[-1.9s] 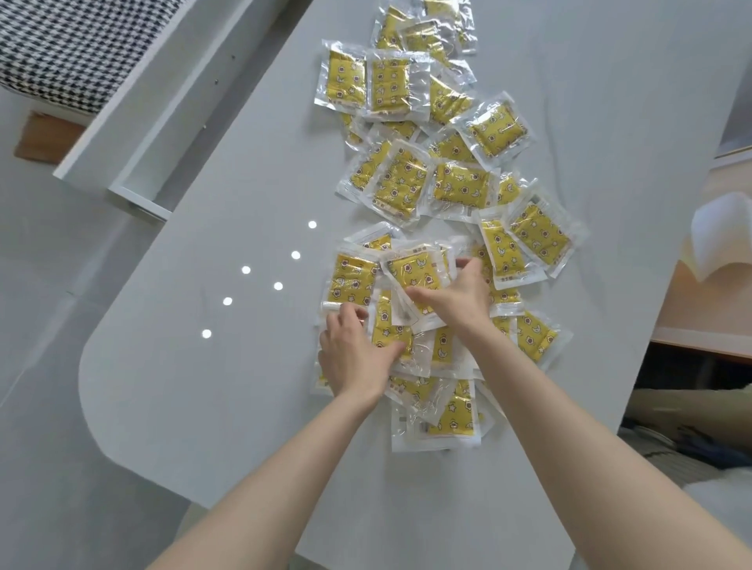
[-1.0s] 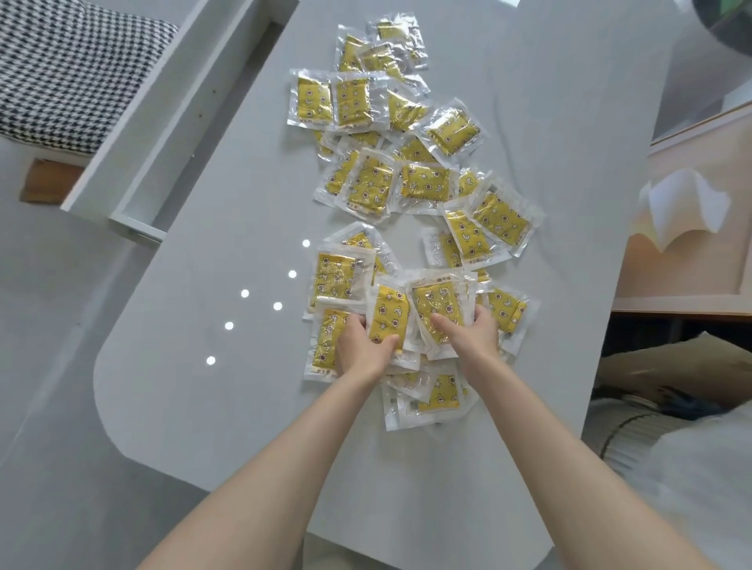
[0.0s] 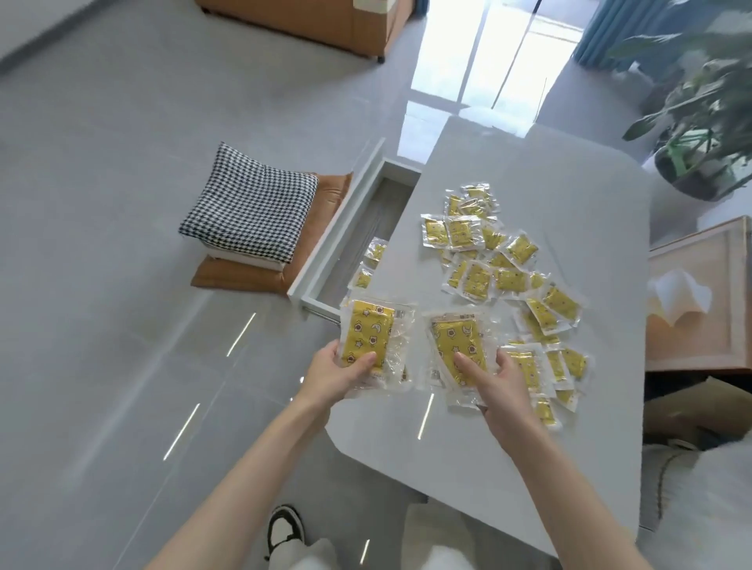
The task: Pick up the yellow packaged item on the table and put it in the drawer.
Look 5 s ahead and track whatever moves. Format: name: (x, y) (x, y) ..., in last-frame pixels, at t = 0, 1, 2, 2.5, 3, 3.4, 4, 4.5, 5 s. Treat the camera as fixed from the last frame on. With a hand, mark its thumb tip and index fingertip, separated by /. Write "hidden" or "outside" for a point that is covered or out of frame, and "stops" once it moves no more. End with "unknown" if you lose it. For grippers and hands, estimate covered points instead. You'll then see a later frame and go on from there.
stack of yellow packets: (370, 336) (99, 124) (240, 41) (343, 16) (397, 7) (423, 64) (386, 181) (398, 216) (399, 217)
stack of yellow packets: (458, 346) (189, 157) (241, 112) (338, 85) (389, 94) (393, 133) (367, 205) (385, 226) (386, 224)
left hand: (376, 356)/(369, 349) (105, 144)/(99, 130) (226, 47)/(238, 55) (335, 22)/(338, 33) (390, 15)/(391, 21) (414, 69)/(418, 71) (376, 176)/(379, 181) (389, 213)/(395, 217) (393, 216)/(402, 211)
right hand: (450, 349)/(466, 336) (195, 173)/(219, 173) (243, 130)/(263, 144) (338, 103)/(349, 112) (381, 104)/(397, 125) (388, 139)/(396, 155) (365, 194)/(367, 223) (387, 227)/(398, 247) (388, 226)/(398, 241)

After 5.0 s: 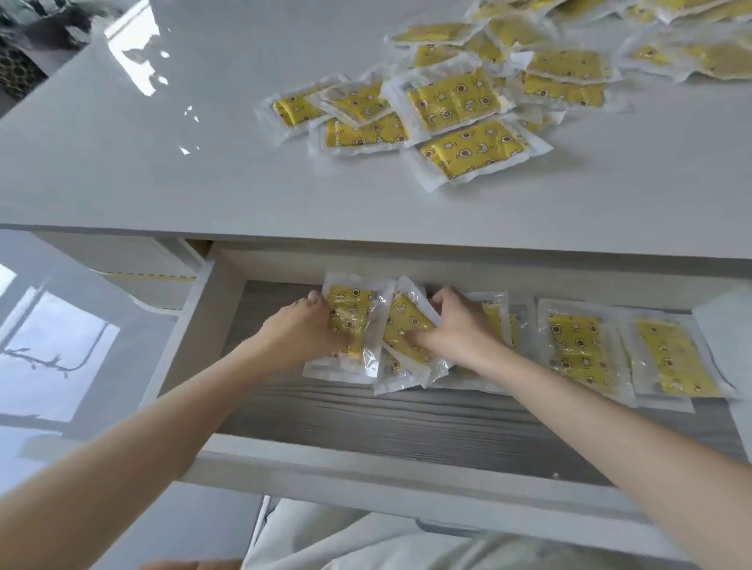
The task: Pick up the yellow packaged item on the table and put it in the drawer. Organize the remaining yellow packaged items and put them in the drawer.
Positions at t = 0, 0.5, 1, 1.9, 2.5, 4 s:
stack of yellow packets: (350, 323) (362, 325) (367, 327) (299, 315) (279, 296) (275, 308)
stack of yellow packets: (408, 329) (426, 336) (467, 331) (479, 337) stops
yellow packet in clear wrapper: hidden hidden hidden (333, 296) (316, 313) (310, 316)
left hand: (353, 336)/(325, 324) (364, 395)/(391, 304) (335, 370)/(380, 310) (229, 321)/(265, 299) (256, 357)/(288, 323) (386, 126)/(373, 89)
right hand: (402, 331)/(428, 300) (442, 327)/(455, 327) (485, 343)/(496, 321) (324, 332)/(338, 310) (329, 327)/(320, 305) (431, 141)/(443, 97)

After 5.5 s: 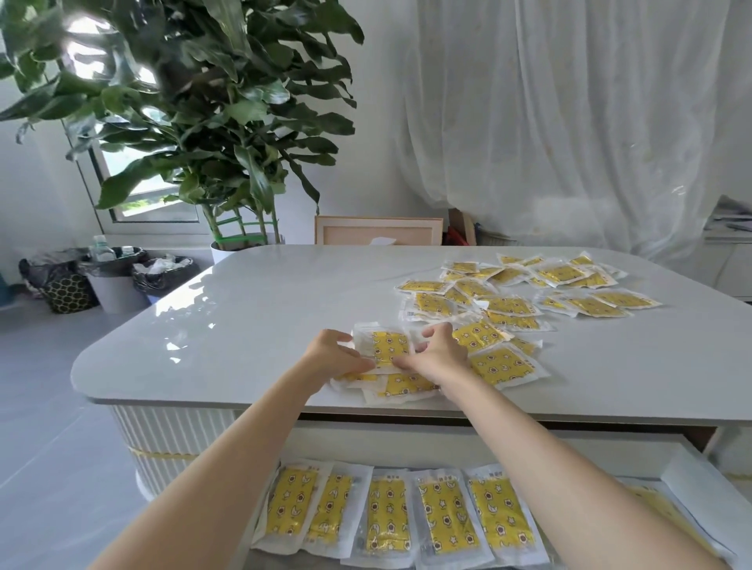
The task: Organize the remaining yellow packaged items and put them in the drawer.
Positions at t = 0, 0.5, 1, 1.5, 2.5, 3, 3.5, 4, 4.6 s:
bunch of yellow packets: (385, 348) (381, 343) (404, 318) (421, 325) (488, 383) (555, 509) (586, 490) (596, 495) (574, 512)
yellow packet in clear wrapper: (405, 384) (405, 384) (405, 384) (405, 384) (406, 402) (423, 528) (445, 505) (452, 524) (451, 511)
left hand: (376, 361)/(348, 338) (375, 367)/(347, 341) (364, 367)/(334, 372) (379, 317)/(370, 328) (418, 415)/(404, 414) (420, 521)/(410, 497) (426, 512)/(423, 506) (461, 496)/(455, 457) (546, 568)/(544, 505)
right hand: (389, 355)/(425, 336) (369, 349)/(402, 354) (408, 319)/(423, 317) (412, 328)/(423, 329) (484, 388)/(483, 371) (554, 508)/(540, 501) (585, 499)/(587, 475) (608, 484)/(617, 471) (647, 501)/(629, 455)

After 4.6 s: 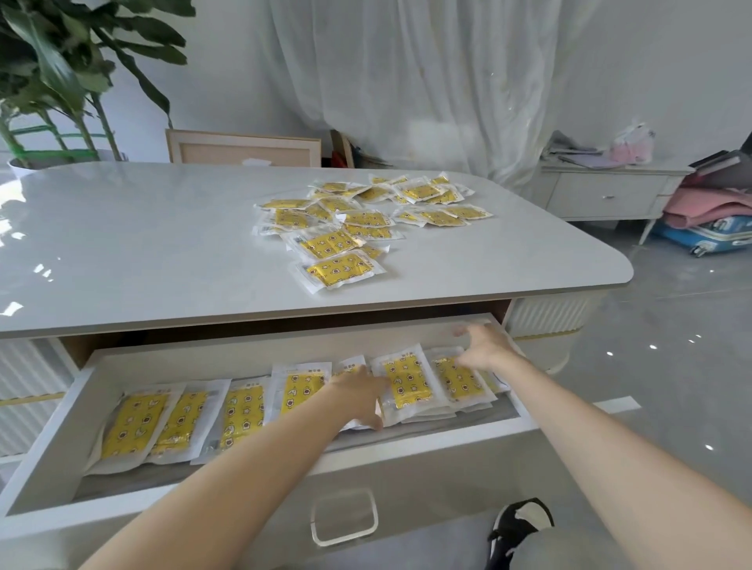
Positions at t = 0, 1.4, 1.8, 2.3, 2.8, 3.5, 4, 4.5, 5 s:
small bunch of yellow packets: (329, 243) (329, 243) (336, 246) (330, 253) (291, 246) (280, 246) (272, 270) (214, 348) (196, 408)
small bunch of yellow packets: (338, 269) (333, 275) (351, 273) (388, 266) (378, 244) (355, 270) (343, 274) (304, 348) (322, 381)
left hand: (382, 425)/(387, 381) (293, 252)/(295, 239) (328, 240)/(309, 224) (327, 261)/(288, 226) (297, 254)/(272, 256) (273, 254)/(262, 249) (261, 278)/(250, 268) (193, 361)/(206, 344) (177, 414)/(179, 408)
right hand: (460, 363)/(453, 333) (336, 279)/(324, 263) (334, 276)/(356, 267) (378, 279)/(403, 241) (386, 242)/(385, 239) (341, 262)/(365, 250) (331, 259)/(351, 265) (281, 345)/(297, 354) (299, 381)/(318, 380)

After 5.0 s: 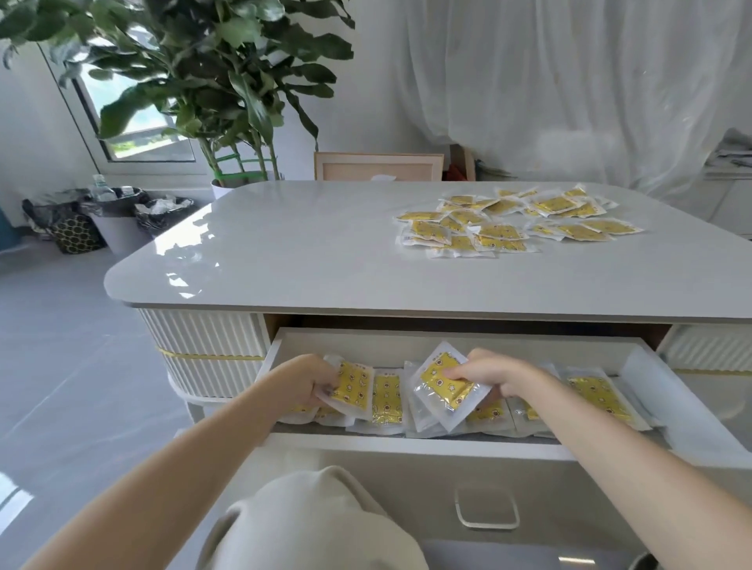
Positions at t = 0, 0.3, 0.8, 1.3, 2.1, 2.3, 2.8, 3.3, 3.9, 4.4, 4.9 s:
small bunch of yellow packets: (350, 385) (370, 387) (382, 393) (381, 398) (360, 398) (362, 397) (362, 389) stops
small bunch of yellow packets: (448, 382) (463, 380) (476, 384) (463, 380) (407, 391) stops
small stack of yellow packets: hidden hidden hidden hidden (429, 232) (429, 232) (429, 232) (429, 232) (433, 232) (422, 252) (413, 266)
yellow packet in clear wrapper: hidden hidden hidden hidden hidden hidden hidden (463, 239) (458, 241) (450, 264) (458, 277)
left hand: (338, 387)/(338, 383) (348, 382)/(341, 372) (386, 442)/(399, 369) (385, 424)/(396, 369) (387, 432)/(393, 368) (391, 421)/(396, 363) (403, 318)/(413, 306) (413, 268)/(419, 226) (414, 242)/(428, 221) (398, 262)/(418, 238) (394, 253)/(397, 244)
right hand: (437, 377)/(451, 380) (455, 370)/(468, 369) (472, 372)/(487, 373) (463, 367)/(476, 370) (439, 379)/(434, 371) (432, 374)/(426, 371) (467, 289)/(460, 282) (481, 269)/(471, 248) (456, 251)/(451, 235) (459, 273)/(444, 262) (454, 272)/(470, 268)

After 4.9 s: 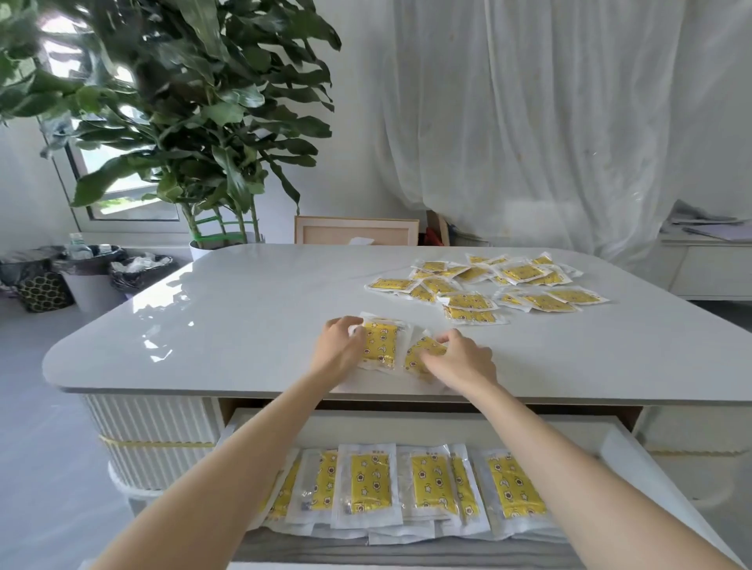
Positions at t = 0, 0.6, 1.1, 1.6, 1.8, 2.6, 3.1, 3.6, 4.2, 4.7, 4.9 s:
small stack of yellow packets: (378, 343) (382, 342) (377, 349) (374, 352) (364, 369) (254, 484) (256, 467) (272, 461) (273, 472) (298, 493) (301, 492)
yellow packet in clear wrapper: (424, 355) (426, 358) (431, 361) (440, 361) (425, 365) (351, 481) (305, 474) (299, 506) hidden hidden hidden
yellow packet in clear wrapper: hidden hidden hidden hidden hidden hidden hidden hidden (336, 467) (392, 461) (414, 467)
left hand: (358, 330)/(362, 318) (403, 342)/(357, 329) (390, 347)/(366, 344) (384, 348)/(357, 339) (374, 366)/(351, 352) (270, 487)/(256, 465) (253, 457)/(245, 440) (283, 454)/(261, 443) (260, 459)/(248, 452) (282, 539)/(312, 461) (268, 531)/(312, 460)
right hand: (419, 350)/(438, 343) (416, 379)/(433, 338) (409, 358)/(450, 338) (430, 358)/(459, 325) (424, 357)/(454, 321) (369, 463)/(374, 454) (332, 469)/(327, 458) (298, 448)/(304, 460) (354, 462)/(359, 448) (410, 452)/(413, 447) (433, 462)/(435, 448)

